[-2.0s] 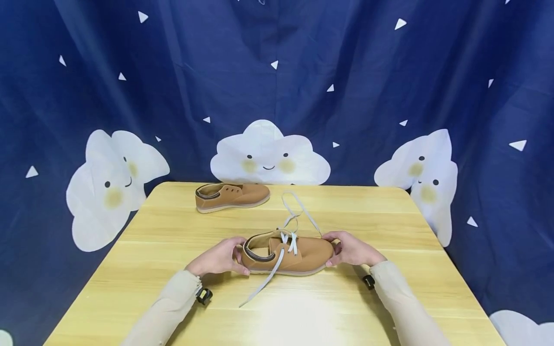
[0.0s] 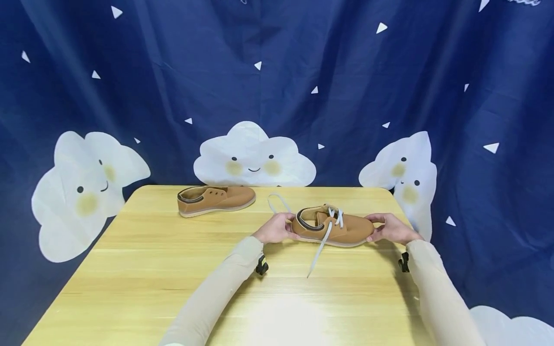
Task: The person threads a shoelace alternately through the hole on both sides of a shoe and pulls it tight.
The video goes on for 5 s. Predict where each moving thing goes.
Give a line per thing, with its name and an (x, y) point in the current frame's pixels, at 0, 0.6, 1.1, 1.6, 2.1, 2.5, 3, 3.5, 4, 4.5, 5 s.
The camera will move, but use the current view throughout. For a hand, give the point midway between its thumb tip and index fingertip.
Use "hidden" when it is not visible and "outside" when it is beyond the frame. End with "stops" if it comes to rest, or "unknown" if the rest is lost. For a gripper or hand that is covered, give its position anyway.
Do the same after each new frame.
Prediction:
brown shoe with open eyelets: (216, 200) (216, 200) (216, 200) (216, 200) (216, 200) (216, 200) (216, 200) (214, 207) (213, 231) (229, 256) (259, 268)
left hand: (301, 231) (299, 230) (257, 217) (191, 222) (168, 216) (166, 211) (166, 208) (172, 212) (174, 241) (186, 269) (216, 278)
right hand: (365, 231) (364, 232) (365, 213) (279, 203) (256, 200) (256, 195) (257, 192) (253, 203) (248, 228) (266, 257) (299, 270)

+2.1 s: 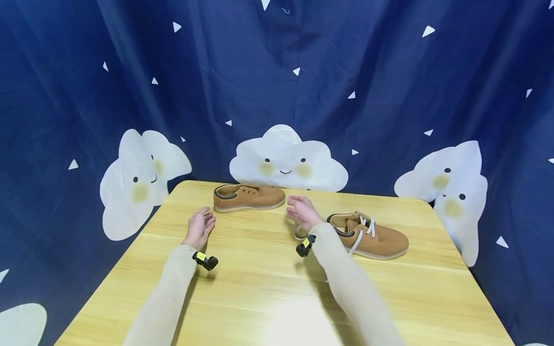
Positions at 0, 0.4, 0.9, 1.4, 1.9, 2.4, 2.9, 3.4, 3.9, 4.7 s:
brown shoe with open eyelets: (249, 198) (249, 198) (248, 198) (247, 204) (245, 226) (259, 251) (287, 265) (288, 268) (287, 268) (281, 267)
white shoelace: (298, 233) (298, 233) (298, 233) (298, 233) (298, 233) (298, 233) (298, 233) (298, 233) (298, 233) (268, 226)
left hand: (205, 209) (203, 205) (203, 202) (208, 206) (209, 233) (218, 260) (245, 271) (251, 272) stops
right hand: (286, 200) (286, 196) (287, 193) (283, 204) (277, 227) (293, 257) (326, 274) (328, 263) (304, 200) (292, 210)

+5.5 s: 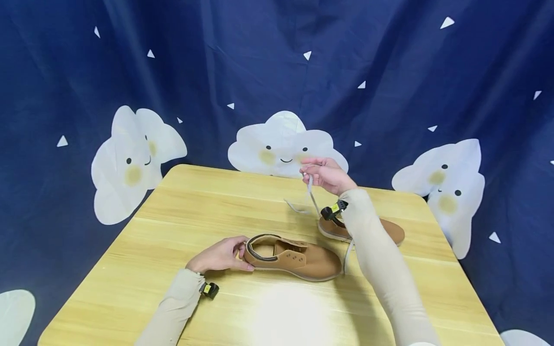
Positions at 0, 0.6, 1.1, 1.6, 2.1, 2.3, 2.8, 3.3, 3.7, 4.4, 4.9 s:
white shoelace: (311, 191) (325, 177) (358, 188) (314, 250) (324, 245) (332, 248) (343, 250) (322, 262) (320, 255) (320, 274) (316, 279)
left hand: (252, 261) (251, 256) (244, 236) (304, 242) (296, 249) (292, 248) (282, 244) (297, 253) (288, 249) (295, 257) (297, 252)
right hand: (301, 165) (308, 154) (334, 172) (302, 238) (313, 239) (318, 240) (333, 245) (304, 254) (317, 260) (302, 265) (303, 268)

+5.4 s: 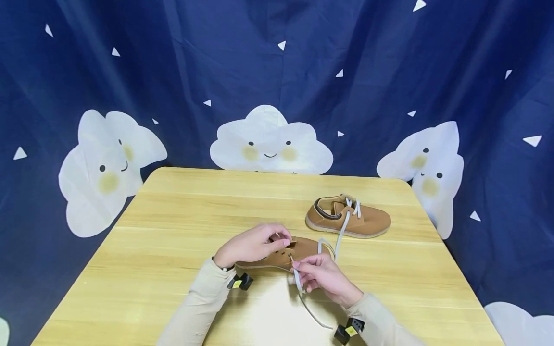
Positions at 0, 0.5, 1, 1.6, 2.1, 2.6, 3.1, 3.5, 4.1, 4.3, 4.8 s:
white shoelace: (299, 282) (296, 278) (297, 279) (296, 279) (296, 278) (296, 276) (298, 272) (302, 268) (301, 262) (301, 261) (300, 257)
right hand: (290, 271) (286, 265) (291, 258) (294, 260) (287, 265) (291, 263) (289, 247) (291, 232) (293, 241) stops

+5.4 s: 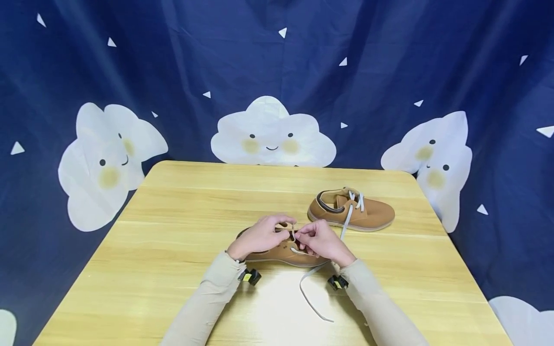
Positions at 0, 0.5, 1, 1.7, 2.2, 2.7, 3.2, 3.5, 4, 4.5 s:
white shoelace: (301, 253) (303, 254) (303, 248) (304, 244) (301, 247) (303, 253) (305, 256) (304, 256) (297, 265) (294, 261)
left hand: (291, 228) (291, 220) (288, 220) (294, 232) (294, 234) (287, 228) (296, 243) (301, 277) (299, 267) (293, 269)
right hand: (295, 239) (289, 228) (292, 212) (303, 188) (314, 182) (293, 201) (294, 218) (302, 252) (295, 276) (303, 226)

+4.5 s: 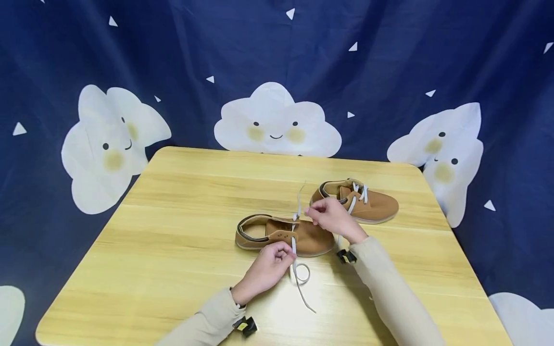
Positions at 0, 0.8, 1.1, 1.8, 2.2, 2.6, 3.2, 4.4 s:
white shoelace: (294, 252) (294, 244) (294, 244) (293, 240) (294, 241) stops
left hand: (294, 259) (290, 263) (292, 268) (289, 272) (295, 275) (305, 284) (281, 224) (280, 238)
right hand: (305, 218) (291, 214) (291, 212) (289, 212) (289, 206) (290, 187) (300, 159) (315, 163)

